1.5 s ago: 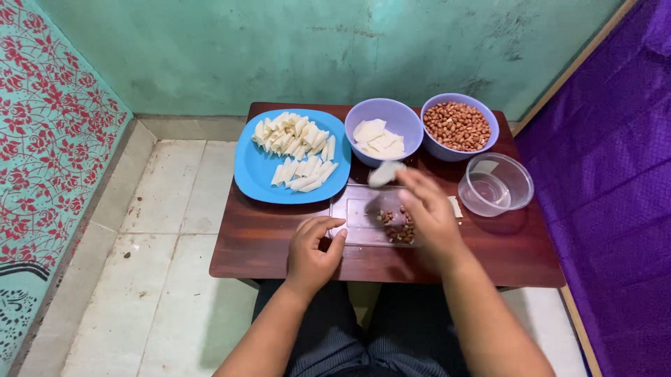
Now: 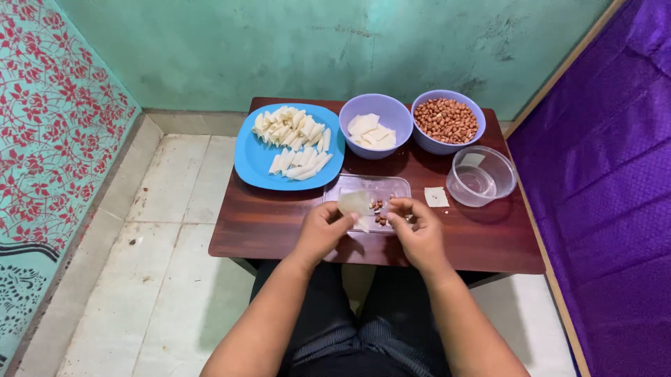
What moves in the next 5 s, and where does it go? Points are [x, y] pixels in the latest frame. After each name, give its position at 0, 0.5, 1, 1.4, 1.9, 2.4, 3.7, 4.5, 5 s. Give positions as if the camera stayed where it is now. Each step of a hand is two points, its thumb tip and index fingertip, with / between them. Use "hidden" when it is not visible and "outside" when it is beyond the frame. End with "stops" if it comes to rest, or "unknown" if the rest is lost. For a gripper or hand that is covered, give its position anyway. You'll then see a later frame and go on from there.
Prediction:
reddish-brown peanut: hidden hidden hidden [382, 221] [377, 220] [364, 227] [365, 226] hidden hidden
left hand: [356, 216]/[354, 211] [354, 209]/[353, 208] [354, 219]/[353, 221] [353, 218]/[352, 217] [361, 216]/[361, 213] [356, 215]/[359, 219] [372, 235]/[369, 217] [366, 223]/[365, 223] [364, 227]/[366, 226]
right hand: [387, 215]/[391, 202] [412, 221]/[409, 216] [382, 220]/[383, 216] [387, 222]/[386, 218] [382, 221]/[384, 219] [368, 233]/[370, 228] [373, 229]/[371, 229] [367, 230]/[367, 225] [366, 232]/[366, 229]

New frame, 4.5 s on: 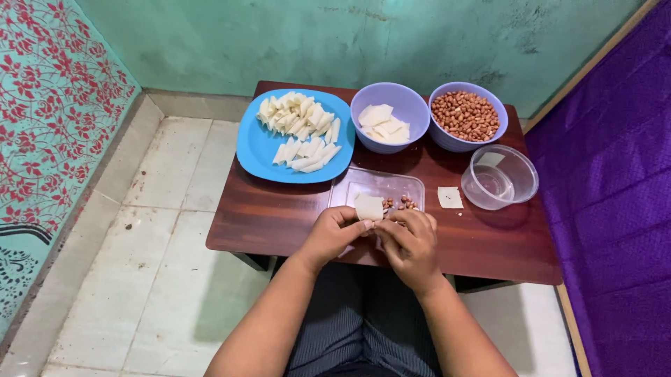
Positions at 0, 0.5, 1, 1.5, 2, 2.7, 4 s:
white square pastry wrapper: [369, 208] [374, 209] [374, 210] [377, 217] [377, 216] [376, 218] [381, 227]
left hand: [374, 223]/[374, 222] [372, 226]/[375, 225] [379, 232]/[379, 225] [377, 234]/[377, 225] [373, 229]/[375, 221] [373, 228]/[374, 222] [381, 239]/[383, 221]

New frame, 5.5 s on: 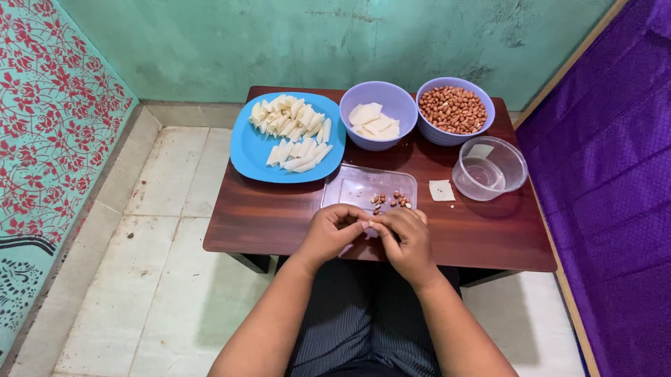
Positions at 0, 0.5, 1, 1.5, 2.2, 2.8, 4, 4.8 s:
white square pastry wrapper: [371, 222] [375, 222] [377, 219] [380, 222] [370, 210] [384, 209] [387, 215] [386, 216]
left hand: [368, 226]/[371, 216] [369, 224]/[369, 214] [367, 226]/[367, 215] [367, 226]/[367, 215] [359, 214]/[357, 205] [374, 214]/[373, 205] [377, 217]/[375, 211] [375, 218]/[375, 212]
right hand: [372, 224]/[371, 221] [371, 227]/[373, 217] [387, 219]/[387, 207] [393, 219]/[395, 213] [374, 229]/[375, 220] [380, 220]/[393, 197] [390, 217]/[394, 204] [377, 219]/[381, 208]

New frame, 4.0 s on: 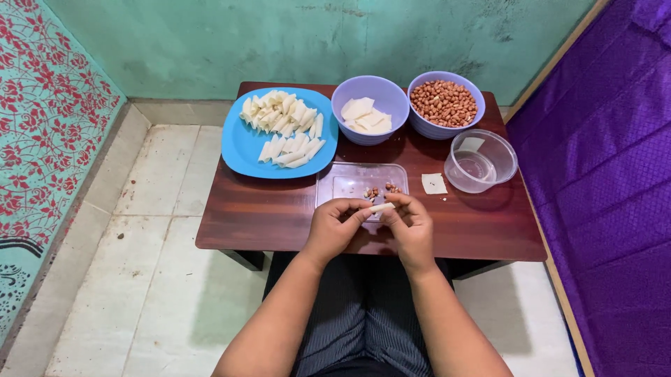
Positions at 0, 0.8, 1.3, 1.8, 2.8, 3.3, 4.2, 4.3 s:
right hand: [385, 210]/[389, 197] [372, 212]/[376, 200] [373, 218]/[385, 189] [376, 212]/[381, 203] [368, 215]/[372, 202] [377, 213]/[377, 204] [388, 207]/[386, 200] [387, 206]/[384, 200]

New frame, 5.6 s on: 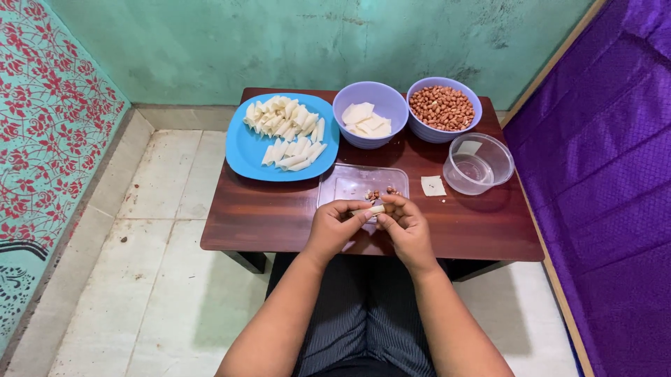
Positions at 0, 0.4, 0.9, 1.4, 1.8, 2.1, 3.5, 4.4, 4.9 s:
right hand: [378, 216]/[383, 196] [376, 215]/[377, 212] [381, 213]/[379, 205] [384, 210]/[383, 203] [387, 209]/[386, 202] [386, 210]/[385, 203] [383, 215]/[380, 209] stops

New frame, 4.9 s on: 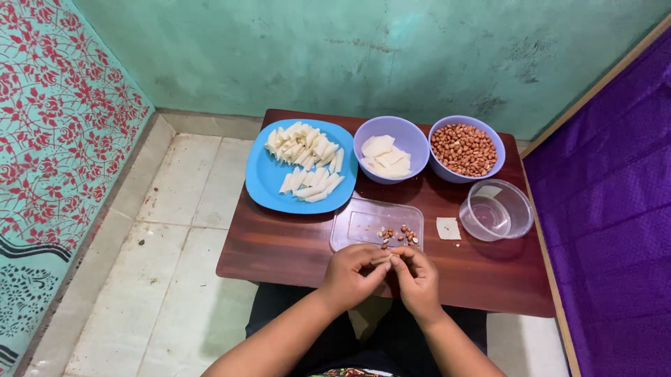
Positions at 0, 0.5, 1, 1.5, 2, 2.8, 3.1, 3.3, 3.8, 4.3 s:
white square pastry wrapper: [384, 259] [375, 264] [293, 185] [284, 175] stops
left hand: [387, 264]/[389, 255] [377, 268]/[376, 259] [290, 190]/[291, 184] [274, 179]/[279, 180] [280, 179]/[282, 176] [357, 241]/[361, 233] [360, 249]/[363, 238] [354, 245]/[358, 239] [347, 243]/[350, 238] [347, 243]/[350, 238]
right hand: [394, 257]/[391, 253] [385, 263]/[382, 257] [386, 259]/[387, 249] [380, 260]/[381, 250] [379, 260]/[379, 251] [392, 245]/[391, 232] [400, 192]/[401, 180] [389, 165]/[387, 156] [379, 159]/[381, 158] [388, 141]/[387, 142]

